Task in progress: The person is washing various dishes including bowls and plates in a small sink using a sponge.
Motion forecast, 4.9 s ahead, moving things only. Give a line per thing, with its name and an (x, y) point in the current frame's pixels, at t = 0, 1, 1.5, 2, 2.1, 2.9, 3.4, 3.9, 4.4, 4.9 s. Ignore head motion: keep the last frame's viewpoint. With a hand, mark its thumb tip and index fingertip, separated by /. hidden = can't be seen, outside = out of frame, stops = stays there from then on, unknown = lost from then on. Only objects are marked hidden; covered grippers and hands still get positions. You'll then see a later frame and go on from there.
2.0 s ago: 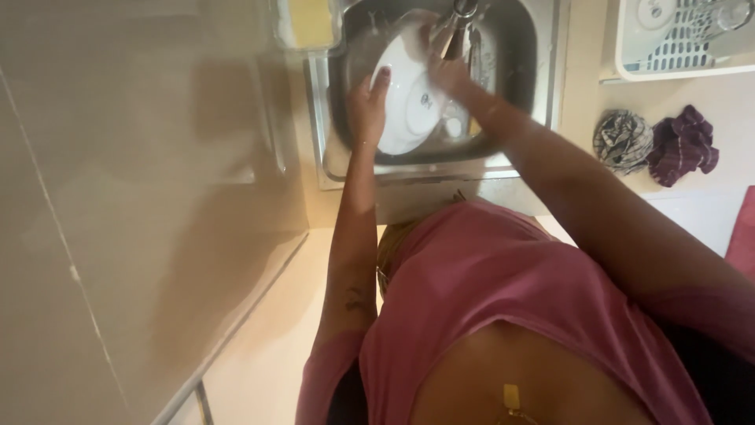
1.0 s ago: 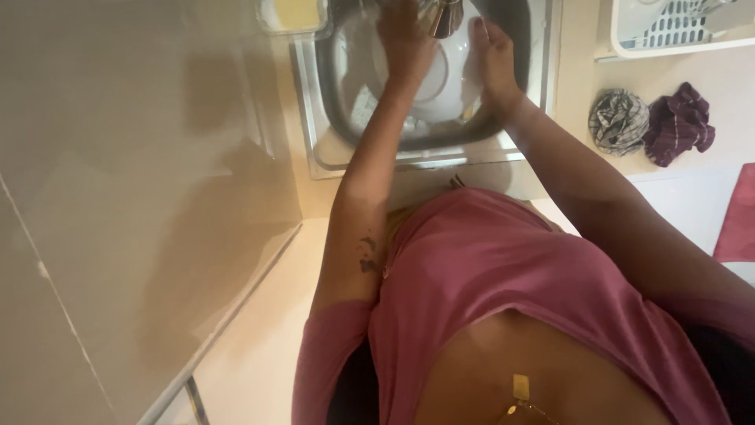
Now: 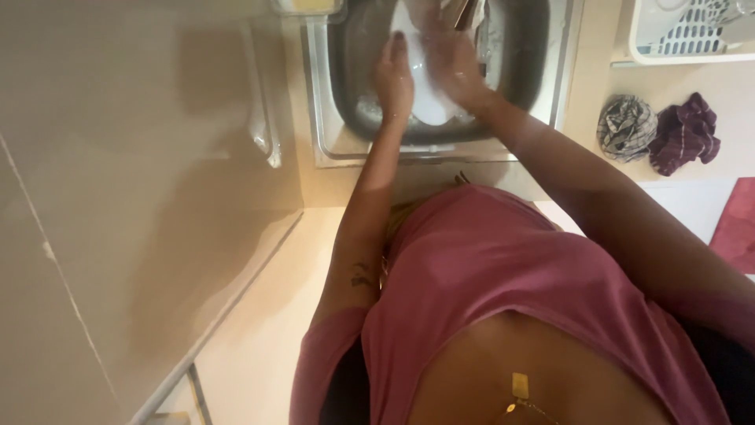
white plate with orange patterned rim: (422, 61) (428, 60) (413, 63) (414, 78) (417, 79) (437, 72) (436, 53) (394, 52) (401, 79) (429, 72)
left hand: (400, 42)/(397, 34) (393, 46)/(407, 47) (369, 61)/(376, 61) (372, 76)/(374, 77) (369, 79)/(377, 79) (377, 69)/(376, 74) (393, 64)/(383, 55) (369, 68)/(375, 87) (364, 103)/(366, 101) (385, 87)/(401, 83)
right hand: (437, 40)/(438, 22) (437, 87)/(430, 84) outside outside (394, 7)/(386, 14) (474, 34)/(465, 28) (484, 22)/(481, 21) (416, 64)/(417, 75) (441, 52)/(429, 59) (460, 44)/(454, 21)

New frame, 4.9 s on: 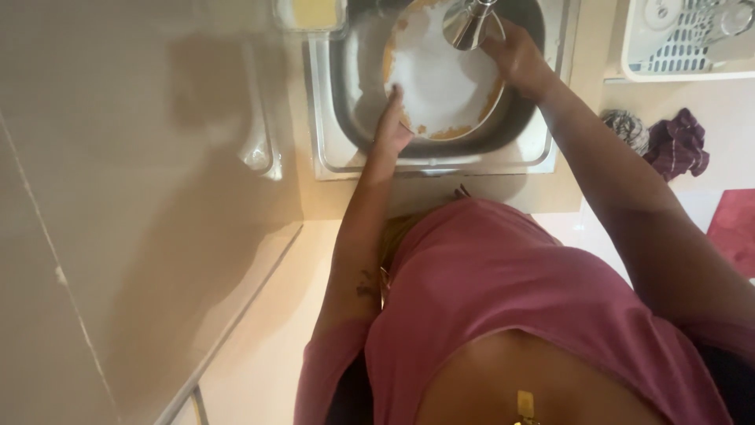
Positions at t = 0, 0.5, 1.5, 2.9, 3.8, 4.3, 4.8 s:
white plate with orange patterned rim: (444, 71) (434, 70) (441, 101) (447, 98) (435, 85) (430, 99) (417, 102)
left hand: (397, 87)/(412, 84) (383, 83)/(395, 93) (425, 45)/(415, 30) (394, 93)/(410, 95) (392, 100)/(385, 97) (385, 101)/(393, 106) (373, 101)/(380, 100)
right hand: (479, 41)/(473, 19) (417, 67)/(418, 24) (470, 80)/(468, 81) (443, 126)/(449, 123) (468, 64)/(463, 52) (428, 94)/(442, 65) (388, 97)/(388, 59)

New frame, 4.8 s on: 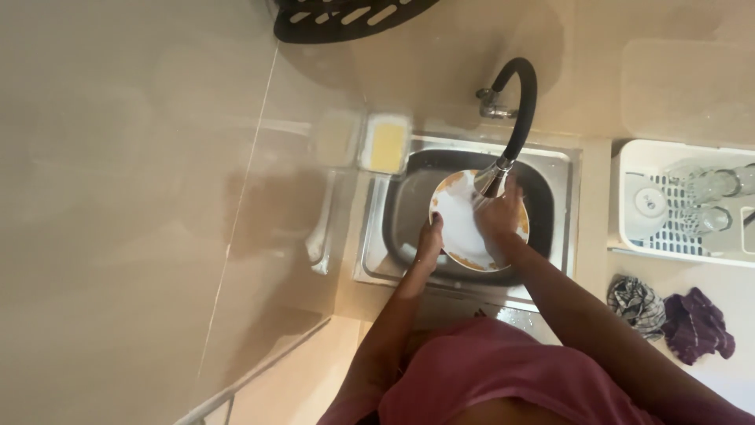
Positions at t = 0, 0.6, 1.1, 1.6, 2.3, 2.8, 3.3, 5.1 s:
white plate with orange patterned rim: (477, 221) (480, 197) (489, 207) (484, 175) (473, 195) (481, 185) (497, 183) (484, 222)
left hand: (439, 213)/(444, 213) (464, 191)/(467, 185) (470, 168)/(466, 158) (458, 184)/(473, 194) (443, 212)/(446, 209) (451, 194)/(439, 187) (470, 198)/(462, 183) (467, 218)/(484, 201)
right hand: (453, 212)/(458, 185) (499, 213)/(493, 214) (521, 190)/(517, 194) (504, 192)/(502, 198) (510, 201)/(503, 202) (528, 179)/(524, 172) (543, 169)/(539, 168) (524, 143)/(537, 133)

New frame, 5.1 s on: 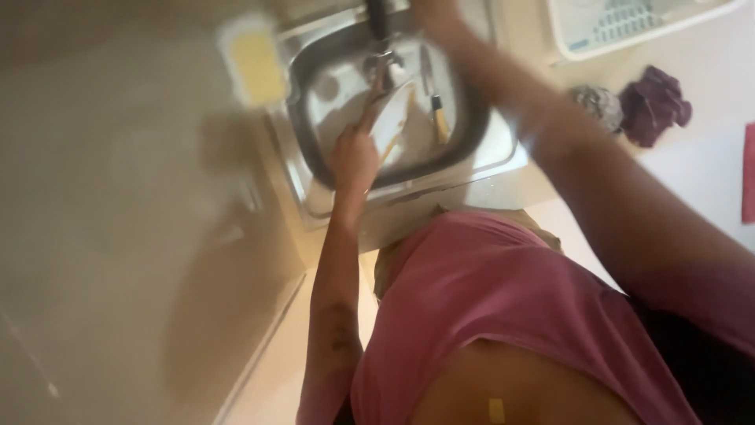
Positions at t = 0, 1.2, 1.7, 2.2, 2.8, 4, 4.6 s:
white plate with orange patterned rim: (387, 132) (397, 130) (377, 116) (372, 130) (445, 136) (438, 122) (435, 86)
grey checkered cloth: (596, 109) (596, 109) (560, 118) (528, 124) (467, 82) (487, 114) (512, 171)
left hand: (368, 136)/(376, 108) (327, 147)/(353, 130) (353, 126)/(349, 123) (356, 145)/(355, 146) (438, 149)/(429, 155) (417, 144)/(417, 145) (376, 88)/(373, 77)
right hand: (391, 12)/outside (449, 124)/(437, 113) (505, 151)/(514, 126) (518, 133)/(512, 128) (442, 93)/(431, 63) (470, 57)/(464, 35) (505, 167)/(517, 142)

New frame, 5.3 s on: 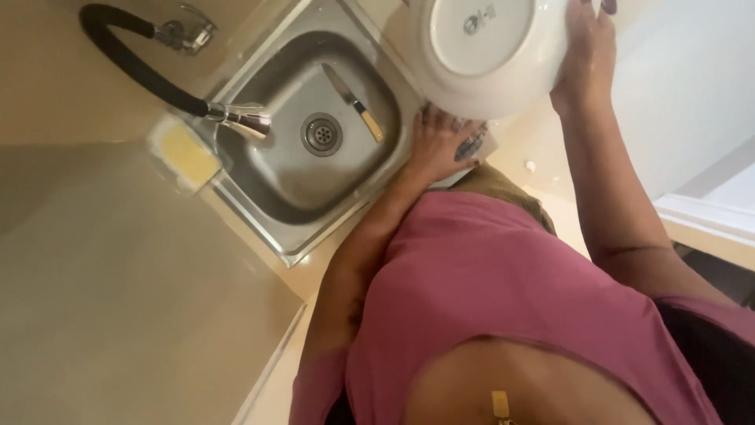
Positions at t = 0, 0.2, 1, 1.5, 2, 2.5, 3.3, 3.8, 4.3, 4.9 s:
white plate with orange patterned rim: (493, 38) (508, 43) (456, 78) (452, 66) (502, 11) (445, 41) (443, 48) outside outside (399, 109)
grey checkered cloth: (462, 136) (450, 127) (475, 14) (397, 39) (442, 26) (392, 33) outside (453, 81) (475, 125) (471, 76)
left hand: (479, 157)/(481, 116) (457, 131)/(457, 120) (447, 22)/outside outside/(392, 8) (442, 31)/outside outside outside (452, 49)/(458, 49) (475, 102)/(456, 86) (374, 145)/(384, 131)
right hand: (582, 4)/outside (603, 8)/(576, 10) (486, 72)/(474, 75) (505, 54)/(490, 61) (550, 2)/outside outside/(484, 7) outside/(510, 35) outside outside (448, 145)/(423, 143)

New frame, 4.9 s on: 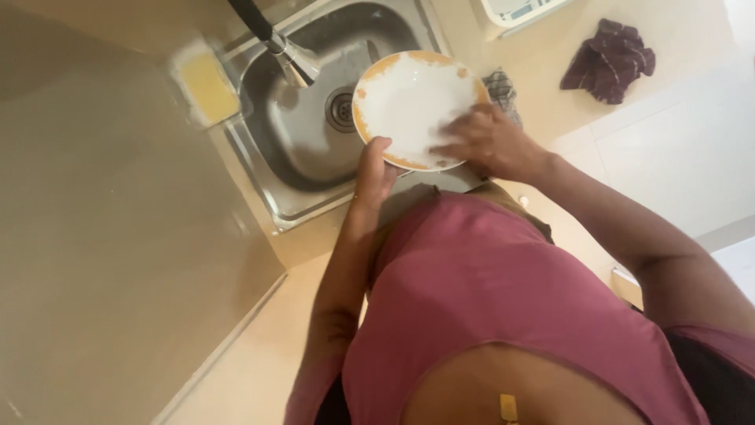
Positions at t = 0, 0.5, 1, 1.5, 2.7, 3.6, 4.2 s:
white plate with orange patterned rim: (420, 111) (388, 120) (418, 113) (418, 107) (436, 96) (430, 83) (428, 70)
grey checkered cloth: (501, 98) (495, 110) (407, 108) (428, 113) (400, 80) (400, 111) (392, 131)
left hand: (386, 139)/(399, 128) (363, 150)/(366, 138) (384, 144)/(396, 142) (366, 129)/(381, 121) (383, 118)/(393, 120) (382, 107)/(398, 122) (359, 110)/(386, 89)
right hand: (460, 159)/(438, 150) (497, 122)/(495, 92) (407, 137)/(398, 91) (431, 98)/(414, 55) (398, 112)/(389, 70) (413, 134)/(388, 110) (408, 153)/(381, 115)

